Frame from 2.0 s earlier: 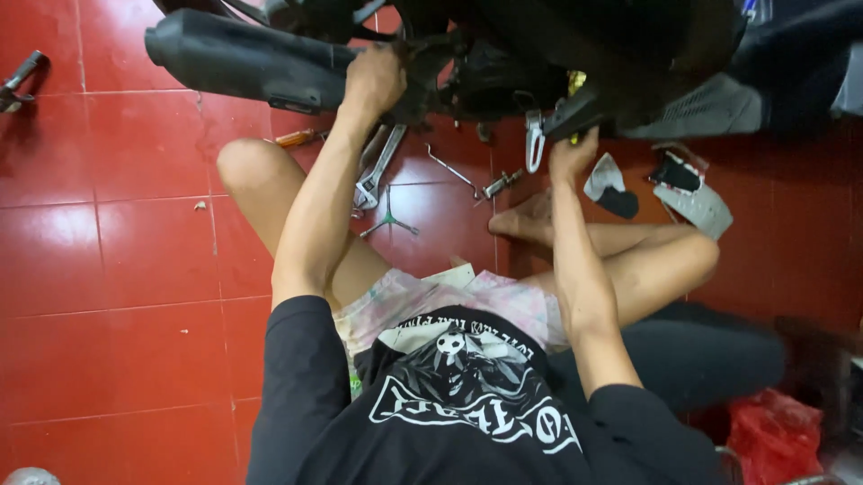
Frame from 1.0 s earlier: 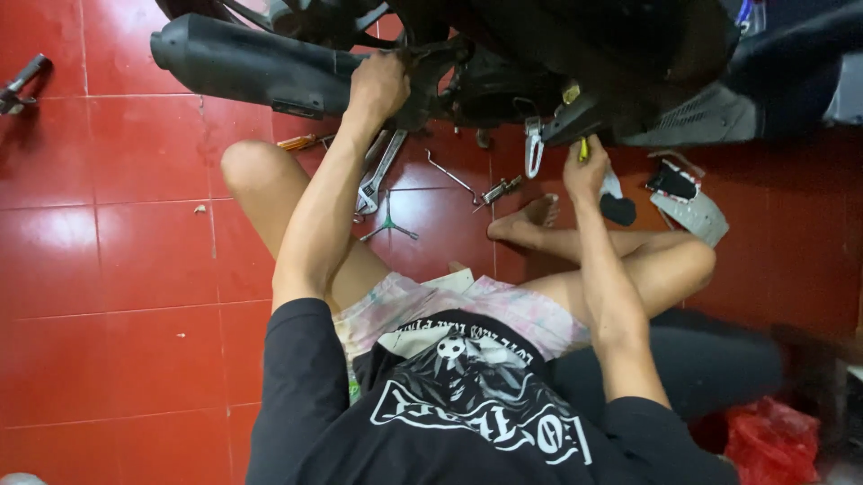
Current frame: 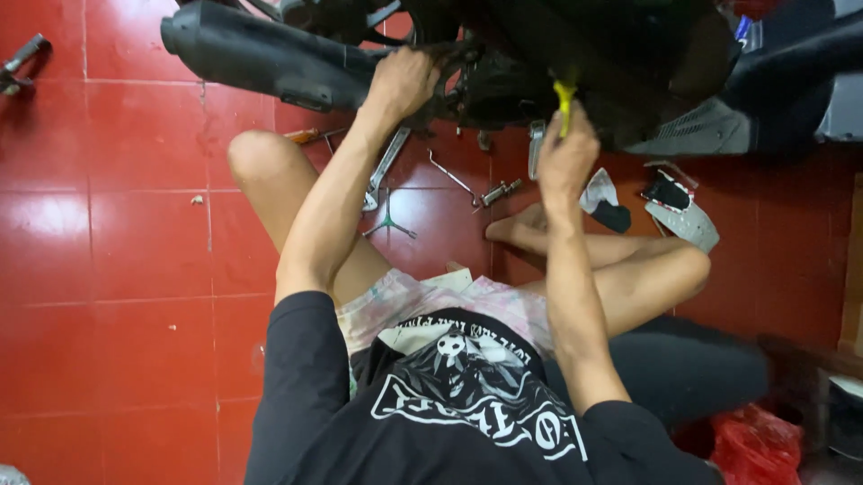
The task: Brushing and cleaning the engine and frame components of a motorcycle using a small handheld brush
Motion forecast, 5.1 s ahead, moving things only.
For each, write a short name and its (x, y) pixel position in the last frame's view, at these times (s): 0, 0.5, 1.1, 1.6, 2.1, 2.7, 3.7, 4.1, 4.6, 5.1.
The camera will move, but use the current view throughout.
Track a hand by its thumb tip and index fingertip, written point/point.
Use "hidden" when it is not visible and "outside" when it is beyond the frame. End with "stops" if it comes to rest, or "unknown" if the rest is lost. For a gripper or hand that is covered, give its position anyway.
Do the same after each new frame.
small yellow-handled brush: (565, 100) (545, 96) (504, 70) (478, 66) (468, 69) (496, 74) (480, 73) (475, 78) (476, 79) (470, 89)
right hand: (561, 115)/(570, 100) (540, 114)/(535, 105) (491, 72)/(499, 55) (470, 90)/(468, 85) (458, 98)/(457, 87) (487, 89)/(480, 84) (469, 87)/(468, 87) (459, 96)/(460, 101) (458, 99)/(459, 98) (451, 102)/(454, 104)

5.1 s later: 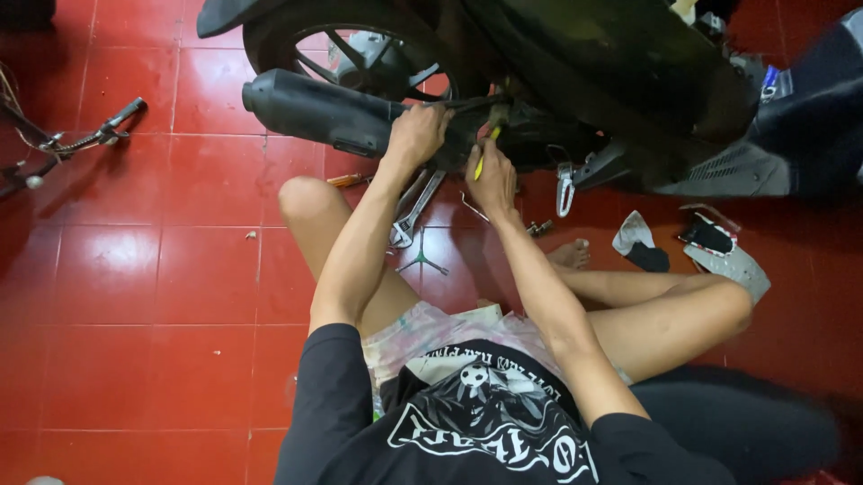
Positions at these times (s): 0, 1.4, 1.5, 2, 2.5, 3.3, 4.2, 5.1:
small yellow-handled brush: (494, 135) (500, 138) (499, 138) (496, 147) (461, 170) (496, 160) (528, 187) (543, 200)
right hand: (476, 147)/(479, 149) (510, 132)/(504, 135) (504, 138)/(503, 132) (498, 148)/(497, 136) (454, 168)/(450, 167) (494, 189)/(493, 178) (519, 186)/(519, 181) (542, 198)/(540, 205)

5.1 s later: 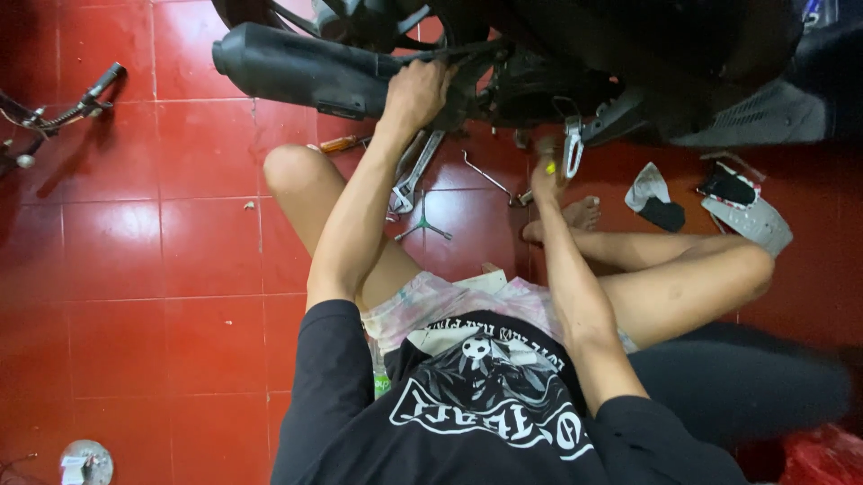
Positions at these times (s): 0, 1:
right hand: (548, 156)/(546, 163) (567, 148)/(563, 142)

